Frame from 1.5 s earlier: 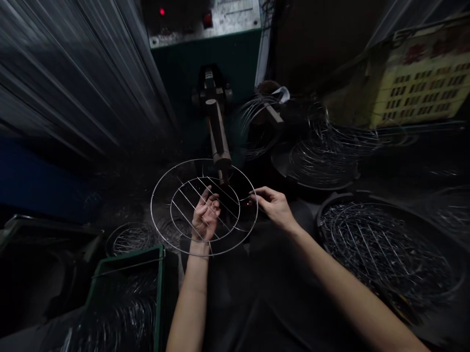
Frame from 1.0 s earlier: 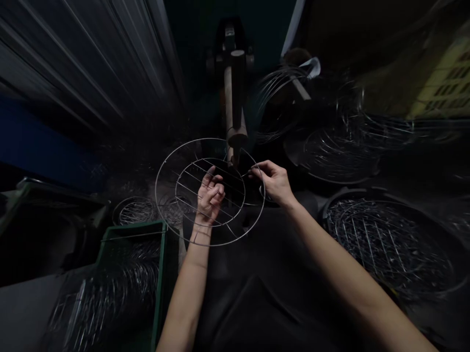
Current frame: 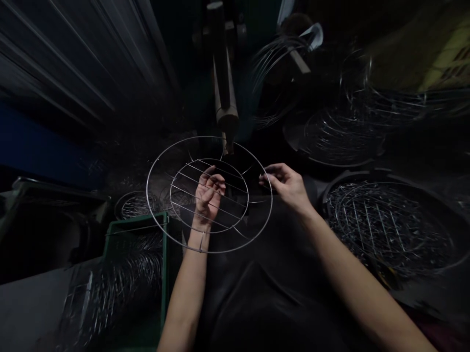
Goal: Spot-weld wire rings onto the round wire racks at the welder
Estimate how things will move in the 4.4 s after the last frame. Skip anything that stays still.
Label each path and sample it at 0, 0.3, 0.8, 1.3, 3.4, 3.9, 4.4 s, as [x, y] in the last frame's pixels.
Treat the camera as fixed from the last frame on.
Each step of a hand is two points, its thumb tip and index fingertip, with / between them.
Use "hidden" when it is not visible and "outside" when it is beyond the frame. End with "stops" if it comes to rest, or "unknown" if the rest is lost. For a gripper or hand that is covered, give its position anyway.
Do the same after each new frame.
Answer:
round wire rack: [209, 195] [213, 194] [216, 194] [215, 192] [257, 223] stops
left hand: [214, 190]/[215, 169] [220, 190]/[218, 171] [226, 193]/[221, 174] [222, 185]/[220, 174] unknown
right hand: [266, 177]/[266, 173] [273, 201]/[273, 197] [275, 205]/[272, 201] [268, 203]/[266, 203] [285, 41]/[282, 39] [297, 45]/[289, 52] [317, 127]/[305, 130]

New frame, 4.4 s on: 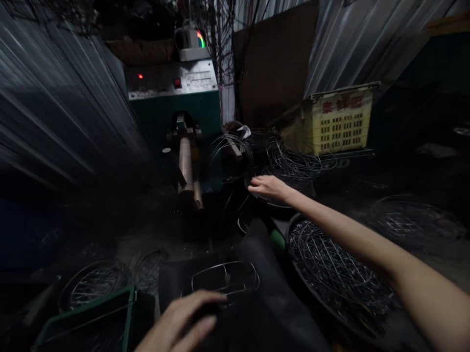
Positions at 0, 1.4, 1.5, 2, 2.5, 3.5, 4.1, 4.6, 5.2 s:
round wire rack: [224, 281] [224, 281] [224, 281] [224, 281] [224, 281] [212, 256] [201, 240] [201, 229] [201, 227]
thin wire ring: [242, 203] [342, 194] [311, 189] [221, 314] [227, 290] [210, 249] [199, 229] [198, 221] [199, 221]
left hand: [207, 315]/[218, 290] [268, 182]/[269, 169] [250, 205]/[253, 190] [229, 321]/[237, 304] [208, 288]/[209, 271] [197, 250]/[197, 254] [190, 227]/[193, 231] [189, 220]/[191, 223] [190, 220]/[192, 221]
right hand: [257, 187]/[251, 189] [400, 188]/[399, 191] [371, 205]/[370, 211] [242, 316]/[228, 293] [255, 286]/[249, 287] [226, 239]/[217, 238] [210, 221]/[204, 219] [211, 213]/[206, 213] [212, 214]/[209, 214]

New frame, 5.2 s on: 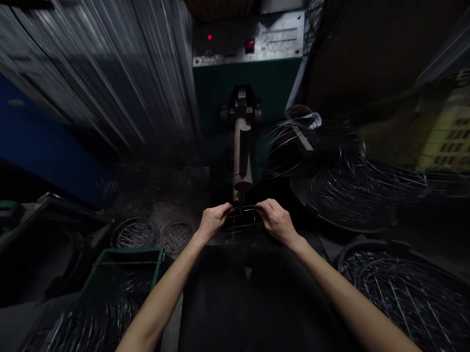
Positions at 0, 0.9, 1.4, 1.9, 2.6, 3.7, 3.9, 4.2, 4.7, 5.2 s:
thin wire ring: [241, 213] [240, 209] [238, 208] [238, 206] [240, 208] [241, 207] [242, 209] [250, 207] [241, 214] [235, 221]
left hand: [232, 210]/[232, 211] [233, 208]/[233, 208] [231, 206]/[232, 208] [231, 204]/[232, 206] [229, 203]/[230, 205] [230, 202]/[231, 204] [230, 202]/[231, 203] [231, 201]/[231, 202] [230, 216]/[227, 202] [235, 214]/[237, 214]
right hand: [258, 210]/[254, 209] [255, 206]/[251, 206] [254, 205]/[250, 205] [253, 203]/[249, 202] [251, 203]/[247, 203] [253, 201]/[251, 200] [253, 200]/[250, 200] [277, 202]/[272, 198] [261, 214]/[257, 213] [247, 221]/[247, 214]

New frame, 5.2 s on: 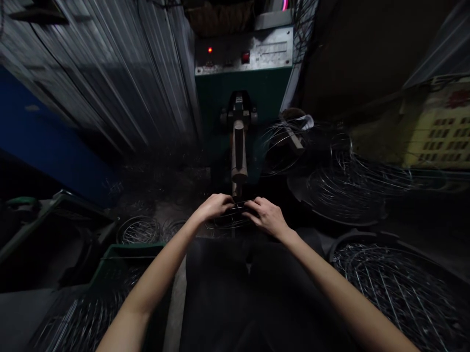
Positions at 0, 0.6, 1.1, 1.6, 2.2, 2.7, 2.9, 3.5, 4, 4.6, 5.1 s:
round wire rack: [234, 218] [238, 214] [238, 210] [236, 209] [240, 211] [236, 210] [236, 207] [235, 207] [239, 208] [238, 214] [238, 213]
thin wire ring: [234, 212] [238, 209] [238, 204] [237, 203] [241, 206] [236, 205] [236, 203] [235, 202] [239, 203] [238, 208] [238, 207]
left hand: [234, 206]/[236, 207] [233, 201]/[233, 200] [234, 196]/[233, 185] [233, 195]/[233, 184] [226, 194]/[224, 185] [232, 207]/[234, 202] [232, 205]/[233, 201] stops
right hand: [244, 212]/[245, 207] [247, 203]/[246, 198] [246, 198]/[246, 194] [246, 197]/[246, 193] [261, 201]/[258, 202] [247, 203]/[244, 200] [246, 202]/[243, 198] [244, 197]/[243, 194] [261, 198]/[260, 191] [253, 203]/[251, 193] [248, 201]/[245, 194]

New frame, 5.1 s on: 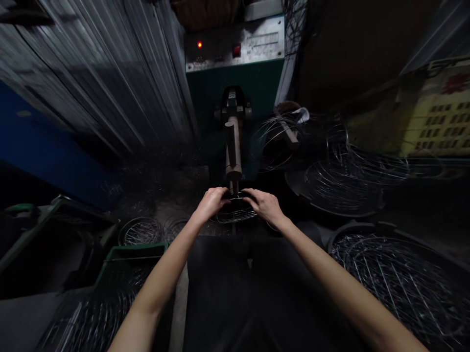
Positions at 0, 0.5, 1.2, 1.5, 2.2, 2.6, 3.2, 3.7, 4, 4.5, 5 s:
left hand: [229, 201]/[231, 195] [228, 202]/[230, 197] [227, 197]/[230, 192] [227, 196]/[230, 192] [221, 198]/[221, 190] [231, 202]/[232, 197] [229, 198]/[231, 192] [229, 197]/[230, 193] [227, 197]/[228, 193] [230, 200]/[232, 194] [229, 196]/[232, 193]
right hand: [245, 198]/[242, 191] [244, 199]/[241, 194] [242, 194]/[239, 189] [241, 193]/[238, 189] [259, 196]/[257, 198] [243, 199]/[243, 195] [242, 194]/[239, 190] [246, 192]/[242, 188] [264, 196]/[260, 198] [245, 197]/[241, 191] [242, 194]/[239, 190]

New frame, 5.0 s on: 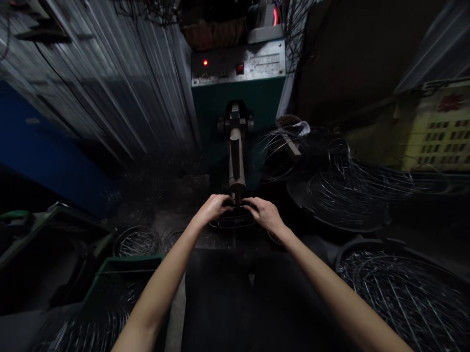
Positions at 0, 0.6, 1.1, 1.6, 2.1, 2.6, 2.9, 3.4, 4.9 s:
round wire rack: [232, 217] [239, 216] [241, 219] [241, 228] [236, 232] [220, 234] [220, 238] [226, 227] [234, 218]
thin wire ring: [232, 212] [239, 211] [242, 214] [243, 222] [237, 226] [222, 229] [222, 232] [226, 222] [234, 213]
left hand: [232, 208]/[235, 204] [233, 206]/[234, 203] [228, 210]/[227, 201] [228, 219]/[228, 214] [217, 226]/[217, 220] [198, 229]/[203, 219] [197, 233]/[202, 223] [208, 230]/[212, 221] [230, 210]/[231, 205]
right hand: [245, 205]/[242, 201] [269, 206]/[265, 204] [256, 212]/[256, 213] [274, 211]/[268, 209] [263, 221]/[258, 217] [246, 234]/[243, 229] [246, 237]/[245, 234] [254, 219]/[246, 211] [244, 204]/[242, 201]

